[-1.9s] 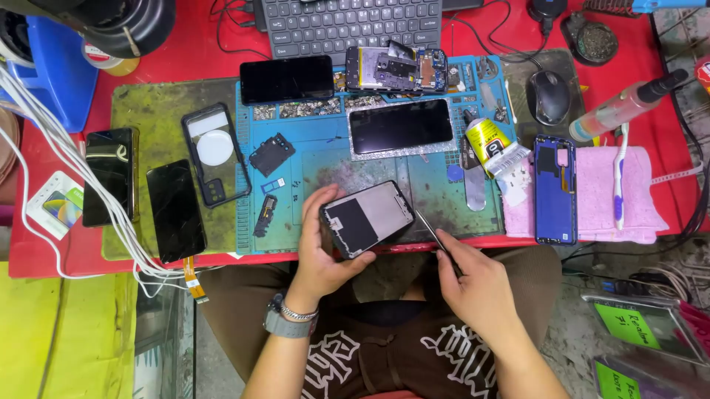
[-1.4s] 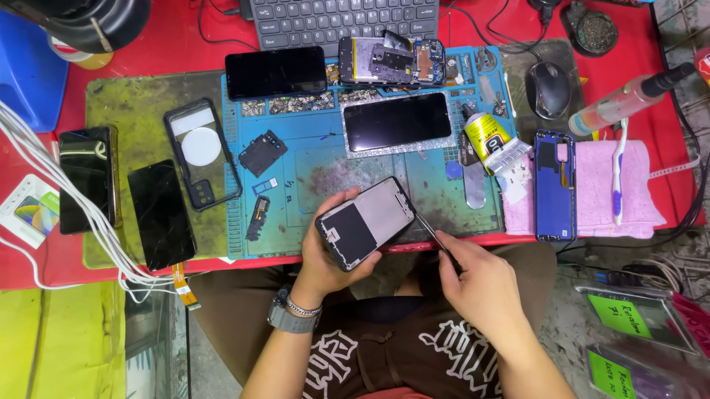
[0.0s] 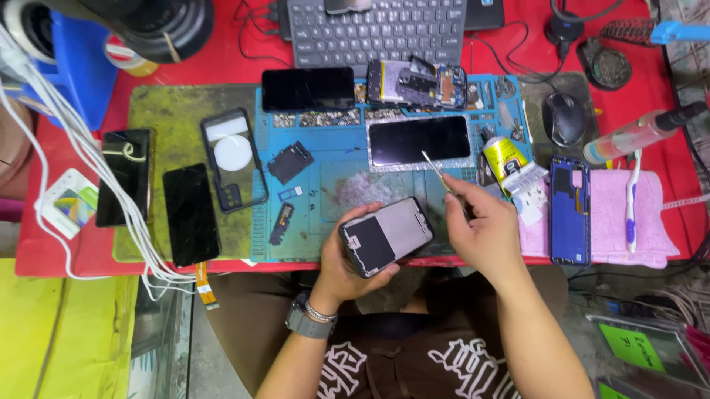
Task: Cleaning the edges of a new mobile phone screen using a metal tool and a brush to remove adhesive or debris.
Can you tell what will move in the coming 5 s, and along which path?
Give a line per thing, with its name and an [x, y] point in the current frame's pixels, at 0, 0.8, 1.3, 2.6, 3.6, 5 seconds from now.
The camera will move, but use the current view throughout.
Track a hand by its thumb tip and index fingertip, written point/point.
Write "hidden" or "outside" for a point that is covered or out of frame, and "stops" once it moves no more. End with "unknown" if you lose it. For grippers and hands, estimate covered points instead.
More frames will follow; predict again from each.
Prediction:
thin metal tweezers: [443, 180] [374, 135] [376, 138] [450, 251] [451, 250] [440, 235]
left hand: [400, 268]/[366, 209] [391, 272]/[366, 211] [389, 272]/[364, 211] [394, 269]/[366, 209] [389, 256]/[369, 204] [393, 261]/[365, 205]
right hand: [451, 200]/[443, 181] [381, 145]/[374, 136] [380, 147]/[370, 132] [465, 276]/[455, 254] [466, 271]/[454, 252] [450, 256]/[446, 249]

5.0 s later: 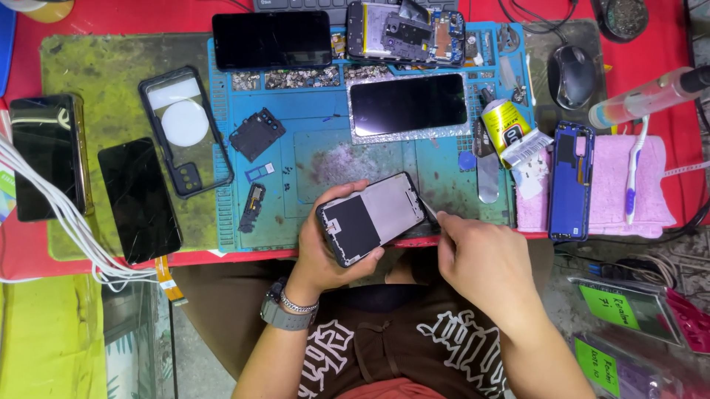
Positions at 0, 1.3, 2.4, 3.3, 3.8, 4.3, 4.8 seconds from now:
phone frame with grey and black inner panel: [371, 218] [373, 217] [374, 216] [371, 217] [371, 217] [369, 212] [360, 193]
thin metal tweezers: [434, 215] [428, 202] [427, 194] [422, 190] [423, 190] [434, 189] [450, 218]
left hand: [384, 252]/[350, 189] [386, 250]/[352, 188] [386, 250]/[352, 188] [385, 249]/[349, 188] [384, 250]/[349, 188] [375, 244]/[344, 180] [342, 202]/[332, 177]
right hand: [445, 239]/[440, 230] [433, 227]/[433, 223] [433, 215]/[440, 221] [429, 209]/[435, 217] [435, 207]/[435, 216] [443, 196]/[432, 187] [460, 229]/[450, 214]

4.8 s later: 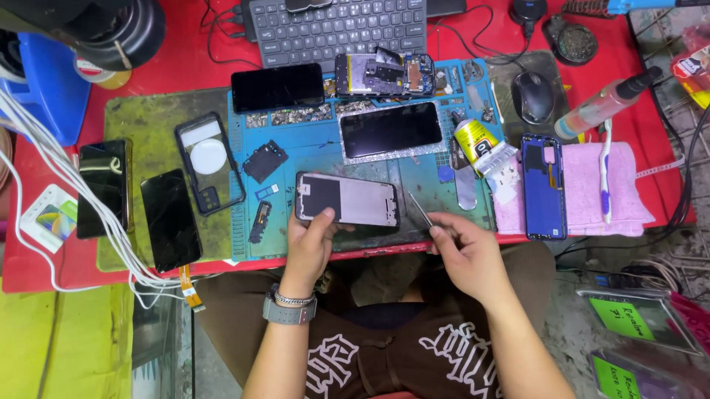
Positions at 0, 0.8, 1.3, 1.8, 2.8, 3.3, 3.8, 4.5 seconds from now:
phone frame with grey and black inner panel: [347, 201] [360, 237] [364, 244] [361, 238] [364, 245] [361, 242] [351, 221] [350, 220]
thin metal tweezers: [427, 219] [427, 244] [423, 243] [418, 235] [421, 243] [421, 242] [419, 230] [421, 253]
left hand: [332, 208]/[324, 189] [345, 240]/[341, 231] [358, 249]/[350, 238] [350, 240]/[344, 236] [359, 252]/[351, 244] [351, 244]/[345, 240] [331, 214]/[327, 218] [338, 255]/[305, 233]
right hand: [436, 229]/[427, 217] [437, 266]/[429, 243] [437, 269]/[426, 245] [433, 260]/[422, 241] [433, 265]/[425, 245] [435, 263]/[424, 243] [429, 245]/[417, 236] [430, 270]/[429, 265]

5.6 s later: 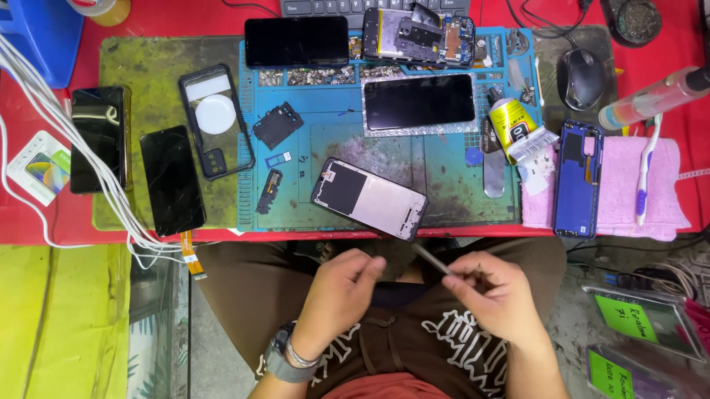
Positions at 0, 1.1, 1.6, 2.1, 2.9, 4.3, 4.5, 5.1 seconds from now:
phone frame with grey and black inner panel: [369, 198] [368, 208] [378, 220] [377, 219] [365, 211] [375, 197] stops
thin metal tweezers: [438, 264] [456, 230] [439, 223] [439, 217] [438, 209] [447, 215] stops
left hand: [380, 261]/[375, 280] [386, 237]/[402, 201] [402, 227]/[393, 218] [402, 229]/[392, 214] [381, 242]/[395, 207] [389, 231]/[407, 212] [389, 233]/[406, 211] [388, 232]/[406, 206]
right hand: [448, 280]/[450, 276] [463, 251]/[461, 226] [450, 249]/[445, 223] [451, 233]/[437, 219] [453, 228]/[438, 220] [465, 237]/[450, 229] [473, 241]/[458, 233] [469, 236]/[457, 223]

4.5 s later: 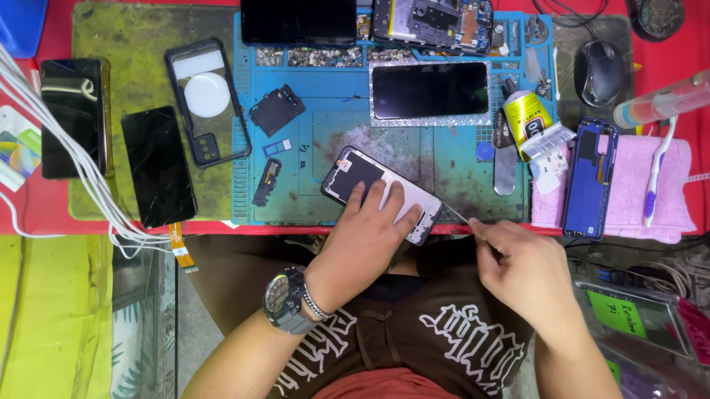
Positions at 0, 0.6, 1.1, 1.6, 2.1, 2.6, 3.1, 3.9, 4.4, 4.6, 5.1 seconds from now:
thin metal tweezers: [464, 218] [460, 216] [455, 211] [449, 208] [437, 203] [432, 199] [431, 199] [454, 226] [453, 220] [459, 221] [461, 218]
right hand: [484, 244]/[468, 235] [480, 239]/[467, 225] [475, 235]/[461, 220] [471, 229]/[452, 216] [454, 226]/[443, 217] [449, 226]/[440, 219] [445, 222]/[446, 225] [460, 253]/[458, 232] [468, 249]/[459, 229] [475, 252]/[465, 233] [481, 246]/[469, 231]

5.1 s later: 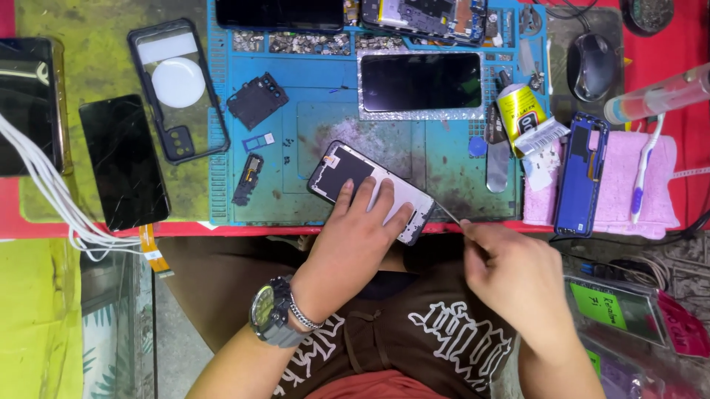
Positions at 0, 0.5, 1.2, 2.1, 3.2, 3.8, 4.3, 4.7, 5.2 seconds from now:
thin metal tweezers: [454, 218] [426, 204] [394, 182] [374, 169] [365, 164] [358, 160] [357, 159] [365, 166] [358, 161]
left hand: [382, 235]/[407, 204] [386, 234]/[408, 206] [386, 239]/[392, 218] [386, 239]/[391, 219] [384, 240]/[393, 212] [384, 241]/[393, 216] [386, 240]/[400, 203] stops
right hand: [475, 248]/[462, 231] [446, 232]/[431, 212] [409, 205]/[407, 209] [390, 187]/[391, 191] [386, 183]/[387, 186] [378, 177]/[377, 178] [378, 179]/[377, 178] [386, 187]/[399, 201] [380, 179]/[386, 190]

